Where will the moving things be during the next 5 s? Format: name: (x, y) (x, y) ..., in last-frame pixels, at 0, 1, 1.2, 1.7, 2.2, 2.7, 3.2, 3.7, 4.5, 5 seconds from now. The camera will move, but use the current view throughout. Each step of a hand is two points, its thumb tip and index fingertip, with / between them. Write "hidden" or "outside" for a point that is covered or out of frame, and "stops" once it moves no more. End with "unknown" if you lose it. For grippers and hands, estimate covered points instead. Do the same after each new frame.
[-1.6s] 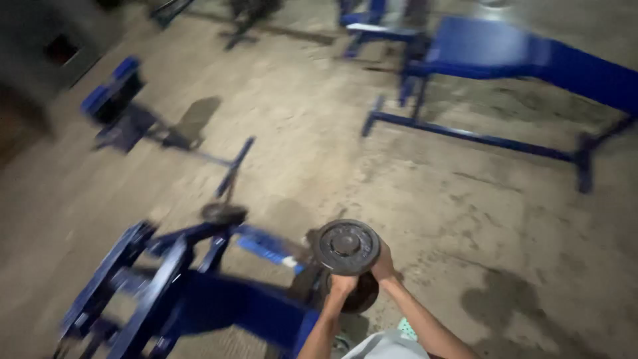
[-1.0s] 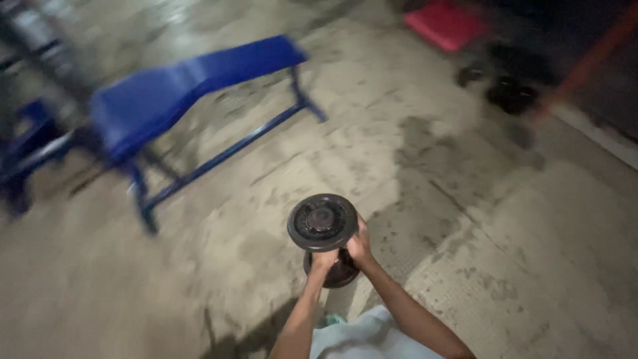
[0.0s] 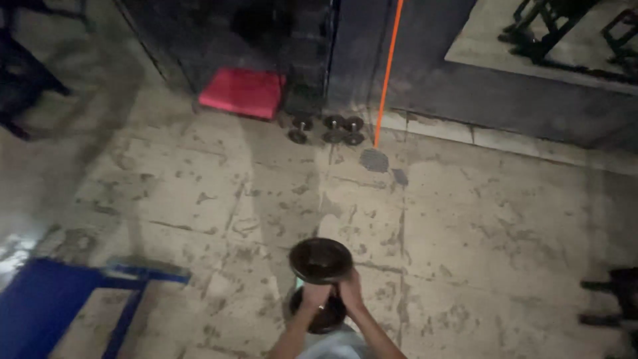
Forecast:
black plate dumbbell: (320, 284) (283, 139) (295, 147) (287, 123) (283, 111) (292, 114) (310, 123) stops
pink exercise mat: (243, 92) (243, 92) (243, 92) (243, 92) (243, 92) (243, 92) (243, 92) (243, 92) (324, 71) (277, 102)
left hand: (330, 276)/(333, 267) (292, 162)/(291, 165) (303, 164)/(301, 166) (289, 150)/(289, 157) (288, 148)/(285, 146) (300, 144)/(291, 143) (297, 177)/(292, 183) (298, 153)/(293, 161) (350, 142)/(350, 149) (315, 151)/(319, 155)
right hand: (341, 273)/(339, 270) (292, 150)/(291, 156) (299, 164)/(301, 165) (292, 144)/(296, 143) (288, 131)/(291, 130) (297, 149)/(301, 149) (309, 167)/(309, 171) (297, 146)/(297, 150) (350, 141)/(355, 149) (321, 150)/(326, 161)

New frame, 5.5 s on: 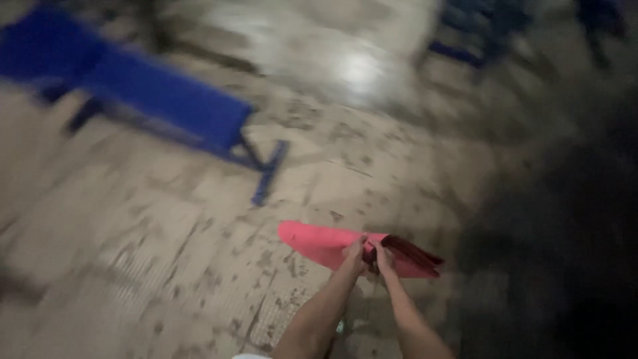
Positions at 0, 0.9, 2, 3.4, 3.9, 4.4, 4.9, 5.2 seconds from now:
pink exercise mat: (354, 249) (271, 211) (278, 113) outside (209, 3) (234, 57) (227, 59) (224, 57)
brown cloth: hidden hidden (274, 18) outside outside outside hidden hidden
left hand: (364, 232)/(365, 242) (286, 253)/(257, 246) (229, 42)/(216, 37) outside outside (256, 15)/(258, 39) (273, 27)/(282, 38) (265, 18)/(269, 31)
right hand: (373, 238)/(372, 250) (277, 202)/(291, 206) outside/(237, 15) outside outside outside outside outside

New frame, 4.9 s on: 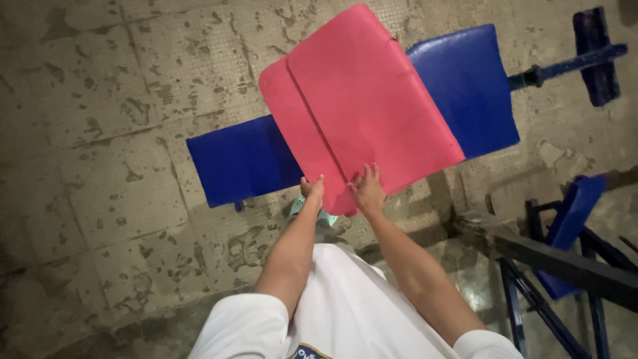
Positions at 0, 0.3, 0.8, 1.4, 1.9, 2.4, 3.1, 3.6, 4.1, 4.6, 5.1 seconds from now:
pink exercise mat: (359, 110) (359, 108) (351, 115) (350, 141) (348, 148) (319, 174) (186, 178) (184, 186) (163, 167) (177, 254) (130, 280)
brown cloth: hidden hidden hidden hidden (346, 201) (341, 150) (220, 196) (196, 208) (145, 257) hidden hidden
left hand: (322, 174)/(311, 176) (323, 174)/(314, 169) (329, 166)/(317, 164) (357, 179)/(333, 166) (332, 182)/(345, 191) (363, 218)/(393, 231) (212, 202)/(211, 203) (217, 205)/(226, 192) (164, 235)/(160, 231) (188, 271)/(181, 261) (98, 290)/(86, 279)
right hand: (349, 182)/(368, 163) (346, 181)/(368, 156) (344, 181)/(350, 180) (339, 205)/(359, 189) (352, 191)/(366, 186) (336, 106)/(338, 113) (172, 160)/(173, 149) (138, 188)/(148, 184) (74, 254)/(103, 250) (88, 241)/(98, 232) (115, 240)/(126, 242)

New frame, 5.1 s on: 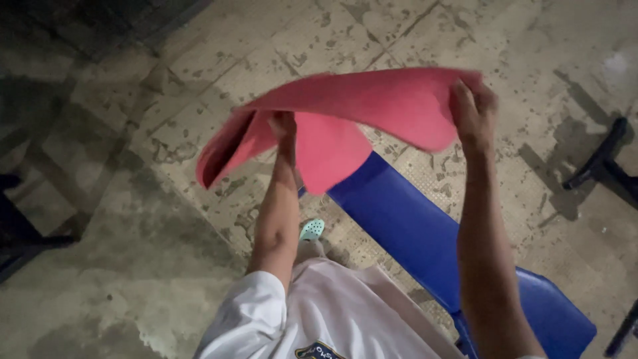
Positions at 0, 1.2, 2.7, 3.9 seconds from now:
pink exercise mat: (334, 115) (360, 148) (425, 211) (486, 251)
left hand: (271, 104)/(277, 93) (335, 169)/(335, 174) (448, 327)/(446, 325) (497, 344)/(489, 340)
right hand: (459, 82)/(450, 89) (448, 210)/(445, 215) outside outside

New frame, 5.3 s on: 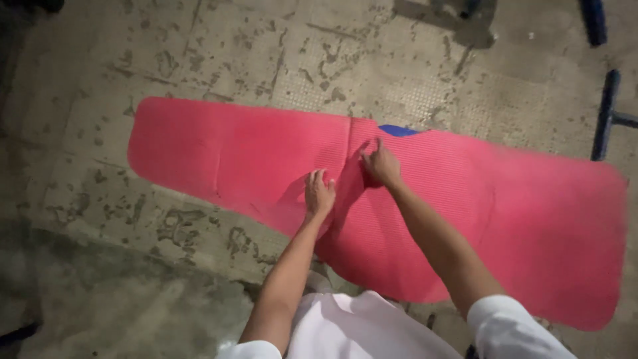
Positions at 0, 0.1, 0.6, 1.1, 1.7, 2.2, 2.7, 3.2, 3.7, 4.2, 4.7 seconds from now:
pink exercise mat: (369, 204) (368, 198) (359, 187) (356, 187) (382, 229) stops
brown cloth: hidden hidden (378, 149) (394, 138) (400, 226) (416, 251) (403, 268) (429, 272) (437, 263) (407, 274) (427, 275)
left hand: (332, 180)/(324, 170) (332, 180)/(324, 168) (340, 177)/(330, 162) (345, 184)/(338, 165) (404, 236)/(400, 209) (399, 239)/(405, 231) (403, 270)/(409, 245) (411, 242)/(421, 221) (385, 197)/(388, 192) (432, 263)/(442, 256) (397, 264)/(402, 240)
right hand: (361, 153)/(378, 137) (360, 140)/(384, 124) (377, 127)/(381, 129) (402, 121)/(398, 126) (418, 222)/(403, 222) (453, 259)/(441, 242) (447, 268)/(443, 258) (443, 272)/(444, 259) (518, 292)/(521, 283) (404, 279)/(431, 248) (442, 258)/(444, 251)

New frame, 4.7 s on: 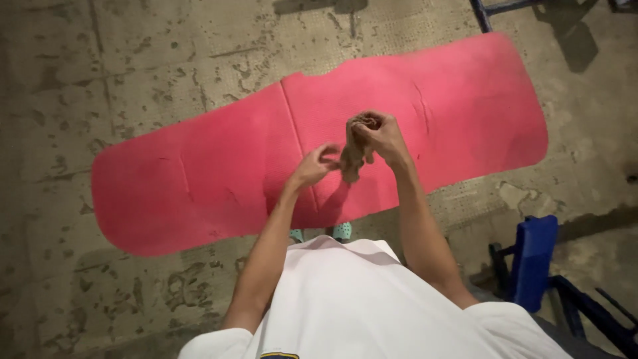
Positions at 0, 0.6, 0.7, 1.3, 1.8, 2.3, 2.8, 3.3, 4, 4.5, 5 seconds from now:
brown cloth: (356, 146) (356, 142) (353, 136) (325, 168) (322, 164) (325, 189) (324, 187) (327, 185) (329, 185) (345, 174) (339, 164)
left hand: (342, 162)/(339, 146) (306, 123)/(307, 118) (302, 119)/(302, 113) (297, 207)/(298, 203) (284, 178)/(276, 172) (293, 173)/(283, 172) (292, 173)/(287, 181) (283, 171)/(283, 168) (297, 184)/(285, 185) (307, 181)/(300, 172) (304, 169)/(296, 161)
right hand: (356, 125)/(356, 121) (391, 126)/(392, 120) (391, 127)/(391, 122) (373, 189)/(370, 187) (359, 172)/(364, 161) (354, 163)/(359, 163) (347, 164)/(353, 160) (366, 160)/(368, 158) (358, 179)/(364, 179) (379, 159)/(383, 154) (333, 174)/(338, 163)

